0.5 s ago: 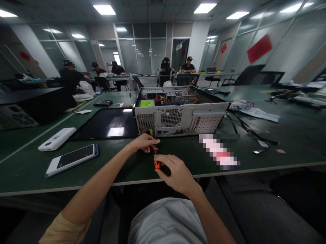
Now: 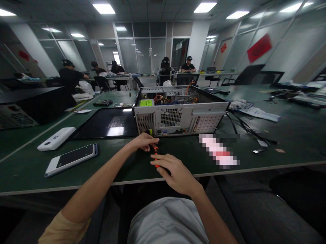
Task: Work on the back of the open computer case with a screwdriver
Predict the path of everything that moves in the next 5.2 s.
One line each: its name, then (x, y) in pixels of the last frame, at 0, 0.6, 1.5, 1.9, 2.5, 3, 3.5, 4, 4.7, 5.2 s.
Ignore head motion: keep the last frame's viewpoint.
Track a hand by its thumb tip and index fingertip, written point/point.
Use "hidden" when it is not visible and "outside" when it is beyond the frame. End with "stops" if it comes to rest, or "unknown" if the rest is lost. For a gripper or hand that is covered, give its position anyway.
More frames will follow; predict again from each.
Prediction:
right hand: (158, 167)/(149, 164) (154, 169)/(153, 163) (156, 169)/(148, 164) (153, 172)/(151, 159) (156, 169)/(153, 161) (155, 171)/(154, 157) (160, 169)/(153, 164) (153, 171)/(155, 160) (155, 169)/(150, 163) (157, 168)/(149, 163)

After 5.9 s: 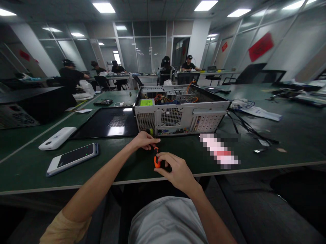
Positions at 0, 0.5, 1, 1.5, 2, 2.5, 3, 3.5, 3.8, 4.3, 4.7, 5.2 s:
left hand: (164, 141)/(156, 145) (162, 142)/(156, 145) (164, 142)/(156, 146) (161, 142)/(156, 146) (161, 140)/(156, 146) (164, 141)/(156, 147) (161, 141)/(157, 146) (159, 141)/(158, 145) (160, 138)/(156, 145) (160, 141)/(157, 145) (158, 141)/(157, 145) (156, 142)/(158, 145)
right hand: (155, 169)/(156, 163) (155, 169)/(153, 166) (157, 169)/(149, 164) (156, 170)/(149, 161) (153, 169)/(156, 164) (155, 167)/(152, 162) (157, 169)/(152, 164) (155, 170)/(157, 161) (158, 167)/(159, 161) (157, 170)/(155, 156) (156, 169)/(159, 159) (157, 169)/(154, 158)

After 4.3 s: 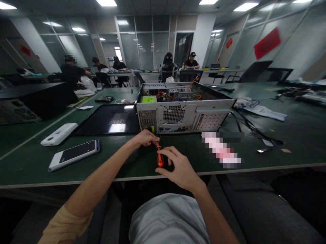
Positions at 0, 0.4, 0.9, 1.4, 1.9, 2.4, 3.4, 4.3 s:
right hand: (158, 168)/(157, 154) (157, 166)/(160, 157) (159, 167)/(155, 156) (156, 167)/(160, 159) (158, 167)/(154, 155) (155, 167)/(158, 159) (157, 168)/(152, 162) (160, 165)/(150, 159)

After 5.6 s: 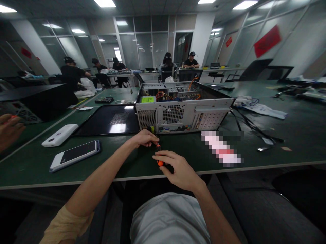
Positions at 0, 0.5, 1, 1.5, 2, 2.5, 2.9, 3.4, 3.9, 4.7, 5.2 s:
right hand: (162, 166)/(152, 158) (158, 166)/(157, 159) (156, 167)/(155, 153) (160, 164)/(156, 161) (160, 165)/(152, 157) (157, 165)/(157, 157) (162, 165)/(152, 158) (159, 167)/(157, 163) (157, 167)/(157, 161) (161, 164)/(151, 162) (155, 167)/(156, 159)

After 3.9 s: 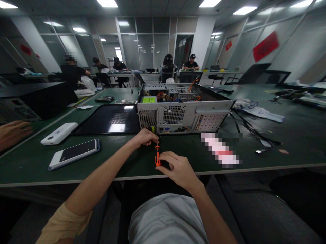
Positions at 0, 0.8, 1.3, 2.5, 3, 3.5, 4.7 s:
right hand: (157, 167)/(157, 161) (161, 164)/(151, 162) (155, 167)/(156, 159) (158, 165)/(153, 162) (162, 165)/(158, 158) (155, 163)/(162, 164) (155, 168)/(156, 154)

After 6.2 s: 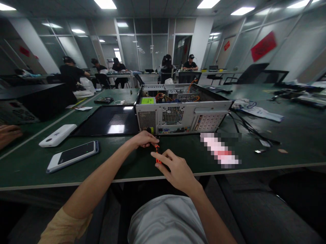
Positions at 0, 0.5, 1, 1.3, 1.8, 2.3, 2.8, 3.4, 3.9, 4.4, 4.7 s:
orange and black screwdriver: (157, 151) (156, 152) (157, 151) (160, 151) (159, 152) (165, 150) (169, 147) (169, 146) (170, 146) (171, 146) (172, 143)
left hand: (162, 142)/(157, 144) (159, 144)/(158, 144) (159, 144)/(157, 144) (161, 145)/(158, 145) (161, 145)/(157, 145) (164, 140)/(162, 141) (156, 137)/(160, 138) (156, 139)/(159, 139) (157, 141)/(160, 139) (158, 142)/(160, 141) (163, 133)/(161, 133)
right hand: (156, 164)/(153, 157) (156, 167)/(156, 160) (155, 164)/(159, 160) (160, 162)/(158, 155) (159, 162)/(156, 158) (169, 160)/(163, 153) (172, 160)/(167, 152) (172, 160)/(167, 153) (174, 161)/(169, 153) stops

